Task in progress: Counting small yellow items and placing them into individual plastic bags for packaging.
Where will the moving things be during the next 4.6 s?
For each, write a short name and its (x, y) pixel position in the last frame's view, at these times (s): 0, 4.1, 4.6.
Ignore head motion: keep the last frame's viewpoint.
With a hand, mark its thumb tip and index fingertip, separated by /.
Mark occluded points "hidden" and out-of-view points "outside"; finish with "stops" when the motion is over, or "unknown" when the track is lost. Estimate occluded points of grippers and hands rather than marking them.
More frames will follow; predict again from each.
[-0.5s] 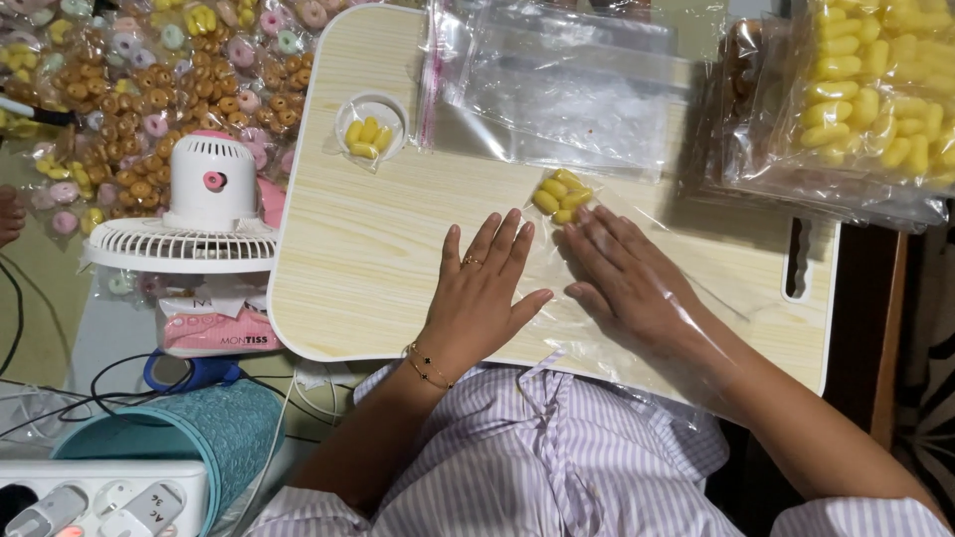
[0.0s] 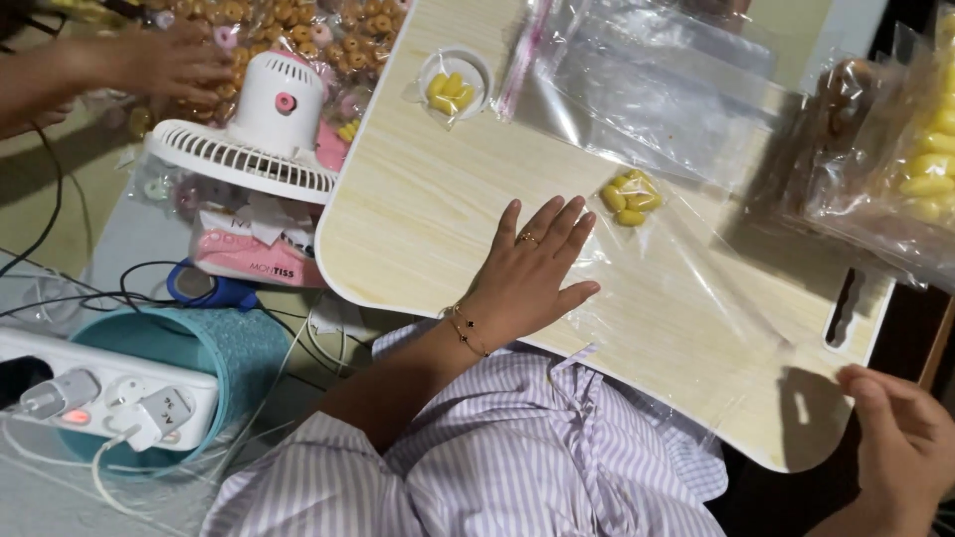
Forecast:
clear plastic bag: (679, 306) (647, 267) (647, 267)
left hand: (596, 287)/(588, 214) outside (532, 22)/outside

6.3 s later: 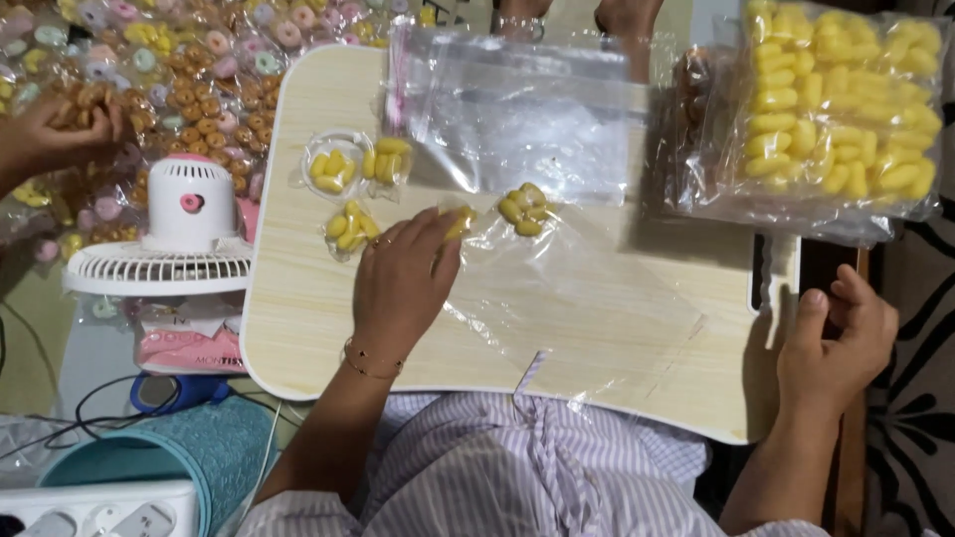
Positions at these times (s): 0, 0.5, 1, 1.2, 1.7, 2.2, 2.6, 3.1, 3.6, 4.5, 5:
clear plastic bag: (575, 309) (575, 309) (575, 309) (575, 309) (575, 309) (575, 309) (575, 309) (575, 309) (575, 309) (575, 309) (566, 284)
small packet of yellow pieces: (460, 224) (508, 268) (518, 277) (516, 274) (524, 282) (575, 329) (582, 324) (580, 329) (581, 333) (582, 340) (727, 297)
left hand: (455, 244)/(458, 216) (485, 274)/(504, 256) (499, 285)/(518, 274) (495, 285)/(509, 270) (500, 289)/(519, 274) (576, 360)/(575, 312) (579, 350)/(571, 322) (579, 349)/(564, 336) (580, 357)/(571, 325) (577, 347)/(562, 348) (564, 339)/(562, 288)
right hand: (817, 298)/(839, 270) (582, 333)/(567, 301) (548, 390)/(513, 380) (508, 416)/(490, 422) (570, 389)/(511, 360) (579, 341)/(584, 307) (595, 339)/(601, 310) (592, 347)/(595, 316) (589, 350)/(593, 329) (593, 352)/(592, 323) (745, 307)/(777, 275)

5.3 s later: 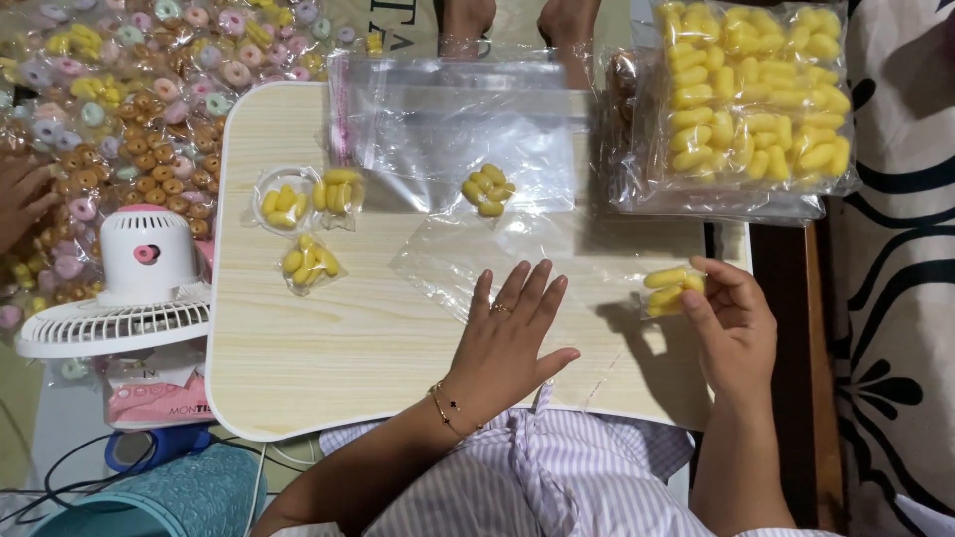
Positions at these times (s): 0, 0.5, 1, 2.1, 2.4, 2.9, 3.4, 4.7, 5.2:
clear plastic bag: (525, 291) (530, 294) (527, 295) (514, 287) (520, 287) (545, 297) (551, 300) (560, 310) (571, 315)
small packet of yellow pieces: (488, 189) (488, 189) (488, 189) (488, 189) (488, 189) (488, 189) (488, 189) (508, 219) (509, 226)
small packet of yellow pieces: (671, 289) (664, 352) (592, 309) (524, 279) (526, 275) (530, 268) (531, 273) (520, 277) (514, 258)
left hand: (575, 354)/(560, 281) (566, 333)/(573, 284) (570, 335)/(577, 284) (535, 318)/(556, 270) (555, 331)/(558, 272) (483, 255)/(470, 210) (479, 255)/(468, 243) (480, 258)/(501, 229) (482, 256)/(499, 227)
right hand: (690, 296)/(699, 265) (687, 350)/(675, 326) (614, 339)/(604, 298) (526, 348)/(537, 311) (519, 335)/(516, 314) (524, 305)/(515, 260) (534, 305)/(530, 269) (531, 303)/(521, 285) (537, 291)/(523, 261)

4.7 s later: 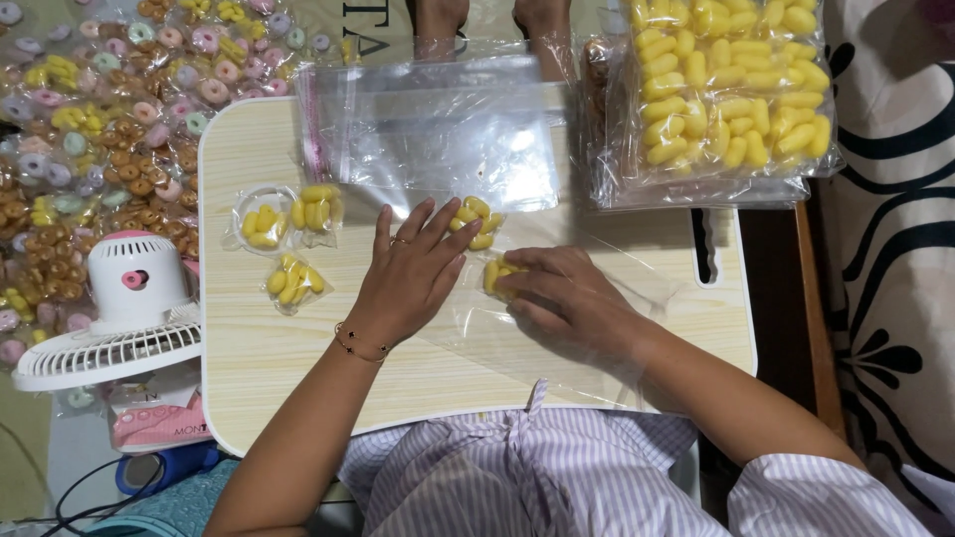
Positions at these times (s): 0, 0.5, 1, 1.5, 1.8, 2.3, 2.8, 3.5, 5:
small packet of yellow pieces: (501, 276) (494, 257) (498, 254) (484, 238) (491, 239) (485, 231) stops
right hand: (514, 302)/(503, 284) (519, 289)/(503, 260) (516, 287)/(502, 284) (500, 298)/(483, 250) (506, 299)/(491, 258) (497, 304)/(482, 250) (504, 293)/(497, 251) (503, 298)/(492, 249) (503, 300)/(493, 258)

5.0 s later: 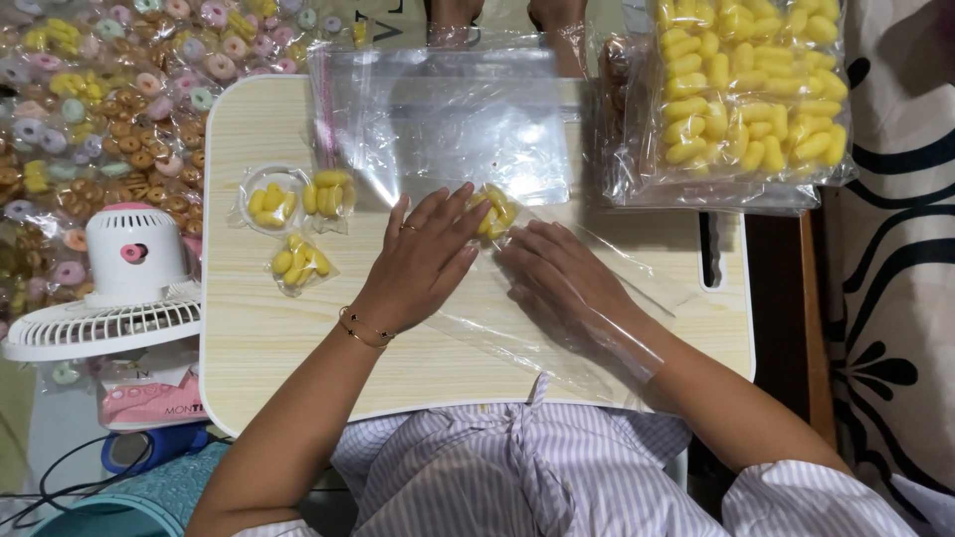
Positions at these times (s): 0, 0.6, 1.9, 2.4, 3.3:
clear plastic bag: (555, 301) (556, 300) (557, 297) (558, 296) (535, 292)
left hand: (475, 252)/(492, 205) (475, 254)/(500, 220) (477, 257)/(502, 220) (476, 256)/(499, 218) (282, 267)/(244, 229)
right hand: (511, 291)/(503, 249) (514, 290)/(508, 255) (505, 290)/(498, 233) (682, 378)/(642, 353) (812, 266)/(832, 247)

